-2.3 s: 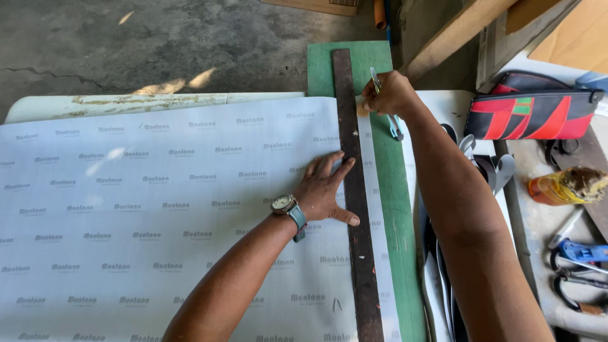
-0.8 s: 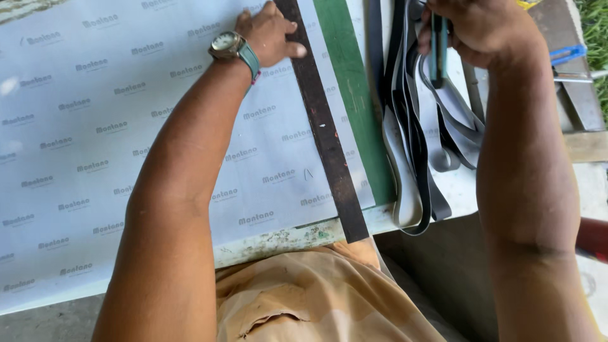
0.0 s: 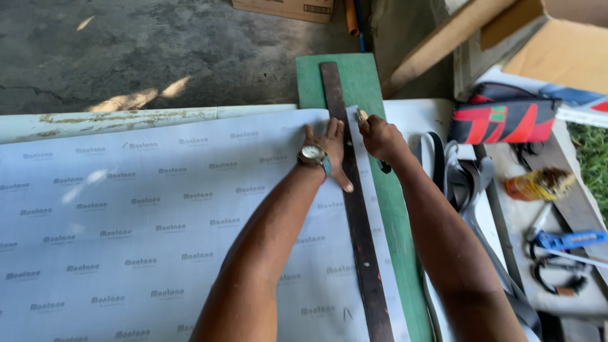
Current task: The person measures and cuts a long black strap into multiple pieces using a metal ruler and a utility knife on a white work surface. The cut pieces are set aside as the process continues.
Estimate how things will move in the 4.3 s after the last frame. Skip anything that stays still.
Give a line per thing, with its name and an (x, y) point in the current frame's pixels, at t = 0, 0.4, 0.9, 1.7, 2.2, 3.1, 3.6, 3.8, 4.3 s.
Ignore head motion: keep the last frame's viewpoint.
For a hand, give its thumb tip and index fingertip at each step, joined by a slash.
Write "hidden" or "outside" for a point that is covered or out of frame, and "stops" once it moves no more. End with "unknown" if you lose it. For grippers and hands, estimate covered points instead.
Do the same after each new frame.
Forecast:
long dark metal ruler: (353, 199) (355, 190) (359, 186) (362, 214) (363, 212) (362, 190) (362, 200) (366, 208) (358, 205)
teal utility knife: (374, 143) (372, 138) (369, 129) (379, 200) (405, 224) (369, 136) (395, 239) (392, 225) (380, 228)
left hand: (345, 195)/(338, 122) (350, 193)/(340, 123) (356, 192)/(340, 121) (351, 195)/(336, 123) (351, 190)/(338, 117) (357, 190)/(345, 118) (354, 189)/(343, 115) (355, 181)/(352, 134) (371, 292)/(356, 224)
right hand: (362, 125)/(368, 129) (360, 122)/(359, 130) (355, 111)/(364, 120) (361, 178)/(375, 185) (387, 212)/(399, 219) (361, 128)/(361, 127) (375, 210)/(387, 218) (377, 210)/(387, 218) (368, 214)/(378, 217)

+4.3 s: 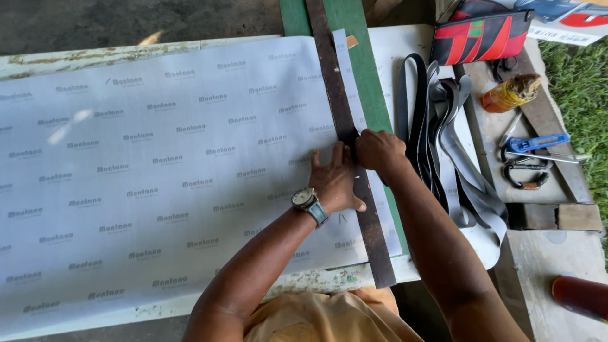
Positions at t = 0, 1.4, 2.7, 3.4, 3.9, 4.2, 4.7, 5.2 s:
teal utility knife: (369, 154) (379, 161) (396, 237) (409, 310) (411, 264) (415, 250) (448, 268) (432, 268)
long black and white strip: (357, 112) (357, 112) (357, 112) (357, 112) (357, 112) (377, 154) (384, 159) (393, 168)
left hand: (362, 207)/(346, 150) (364, 209)/(350, 147) (365, 205)/(350, 142) (363, 205)/(350, 143) (361, 210)/(347, 145) (360, 212)/(346, 148) (358, 210)/(357, 163) (367, 236)/(384, 213)
right hand: (357, 140)/(366, 145) (368, 139)/(375, 146) (378, 214)/(389, 221) (400, 290)/(408, 293) (384, 258)/(412, 246) (393, 243)/(406, 246) (427, 249)/(434, 257) (408, 264)/(435, 255)

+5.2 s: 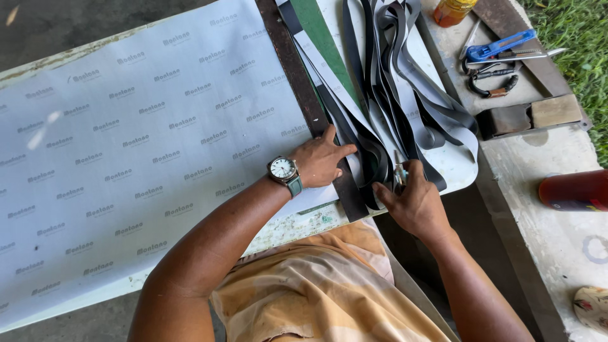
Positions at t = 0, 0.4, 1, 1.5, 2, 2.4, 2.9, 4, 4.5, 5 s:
teal utility knife: (403, 184) (423, 176) (411, 166) (396, 226) (377, 208) (375, 205) (386, 210) (374, 207) (421, 242) (407, 174)
left hand: (337, 172)/(349, 147) (334, 176)/(349, 145) (338, 176)/(349, 151) (334, 171)/(354, 160) (335, 173)/(353, 159) (335, 174)/(353, 158) (353, 175)/(352, 159) (343, 184)/(355, 155) (339, 188)/(353, 154) (339, 187)/(347, 136)
right hand: (377, 186)/(405, 173) (404, 179)/(417, 173) (401, 171)/(409, 160) (387, 204)/(388, 189) (362, 191)/(373, 193) (362, 190)/(370, 190) (371, 179)/(363, 185) (360, 193)/(372, 200) (384, 204)/(394, 200) (384, 163)/(398, 151)

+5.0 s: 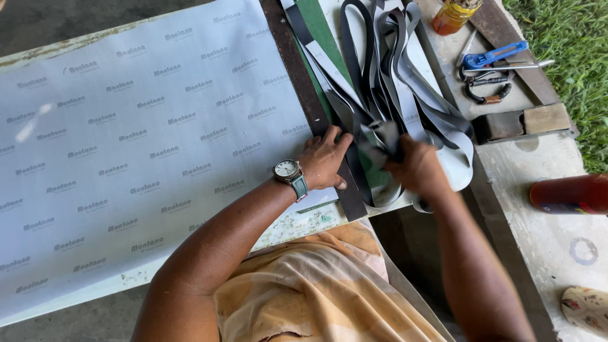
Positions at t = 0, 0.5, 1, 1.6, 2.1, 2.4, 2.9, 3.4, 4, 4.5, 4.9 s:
long dark metal ruler: (303, 87) (302, 87) (298, 88) (299, 87) (300, 89) (300, 89) (299, 90) (300, 85) (315, 114) (315, 114) (316, 107)
teal utility knife: (407, 176) (397, 208) (397, 158) (413, 219) (374, 206) (374, 207) (391, 225) (485, 99) (376, 147) (396, 129) (379, 209)
long black and white strip: (350, 98) (348, 106) (349, 108) (347, 108) (345, 111) (344, 110) (345, 109) (369, 119) (350, 90) (343, 54) (351, 79)
left hand: (340, 188)/(348, 138) (339, 188)/(348, 144) (340, 185)/(365, 166) (341, 190)/(369, 162) (338, 191)/(363, 159) (338, 191)/(362, 158) (338, 191)/(365, 156) (341, 193)/(376, 144) (323, 93)/(315, 76) (348, 68)/(339, 55) (286, 67)/(279, 38)
right hand: (384, 165)/(398, 153) (387, 210)/(393, 188) (385, 163)/(396, 152) (393, 203)/(396, 196) (361, 195)/(372, 197) (359, 193)/(370, 196) (373, 215)/(381, 206) (463, 107)/(478, 100) (356, 125)/(354, 128) (374, 136)/(385, 125) (373, 217)/(373, 186)

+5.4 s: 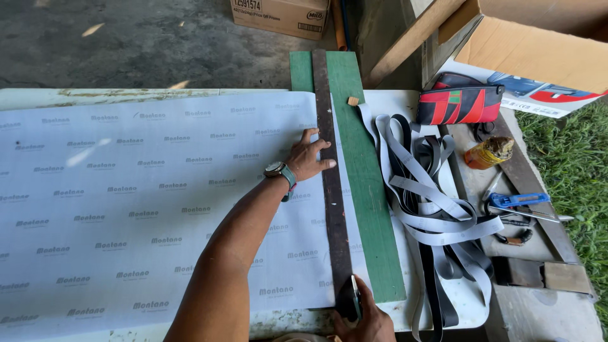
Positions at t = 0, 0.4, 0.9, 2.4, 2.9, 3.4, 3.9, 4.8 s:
long dark metal ruler: (332, 181) (330, 188) (324, 173) (326, 168) (324, 172) (324, 183) (320, 184) (316, 177)
teal utility knife: (356, 299) (360, 313) (382, 311) (386, 317) (391, 311) (392, 252) (383, 225) (383, 225)
small tan measuring piece: (352, 101) (352, 101) (352, 101) (352, 101) (352, 101) (352, 101) (352, 101) (320, 103)
left hand: (332, 165)/(326, 145) (329, 167)/(322, 139) (326, 167)/(319, 128) (320, 183)/(317, 128) (319, 182)/(318, 127) (319, 187)/(316, 133) (317, 190)/(312, 135) (315, 196)/(310, 139)
right hand: (339, 320)/(361, 276) (342, 323)/(359, 281) (348, 317)/(368, 276) (358, 301)/(373, 280) (368, 297)/(379, 277) (380, 242)/(394, 217) (364, 114)/(366, 109) (321, 104)/(322, 102)

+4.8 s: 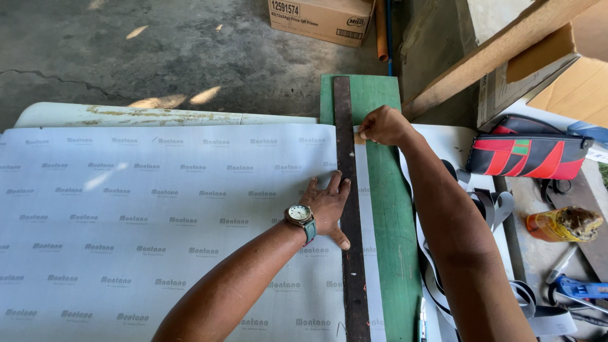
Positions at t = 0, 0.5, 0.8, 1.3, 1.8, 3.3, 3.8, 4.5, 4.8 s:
long dark metal ruler: (349, 211) (350, 207) (347, 224) (355, 241) (354, 238) (354, 234) (355, 215) (357, 204) (354, 202)
small tan measuring piece: (360, 138) (362, 136) (362, 145) outside outside outside (413, 201) (365, 124) (363, 123)
left hand: (345, 253)/(345, 179) (345, 250)/(344, 177) (341, 251)/(344, 181) (346, 232)/(349, 167) (346, 229)/(349, 164) (348, 228)/(349, 164) (349, 230)/(350, 164) (352, 242)/(350, 168) (351, 242)/(348, 168)
right hand: (362, 136)/(362, 132) (363, 134)/(364, 130) (366, 141)/(367, 136) (395, 340)/(390, 331) outside/(392, 339) outside/(394, 339) (415, 198)/(412, 191) (366, 122)/(365, 118) (364, 121)/(364, 118)

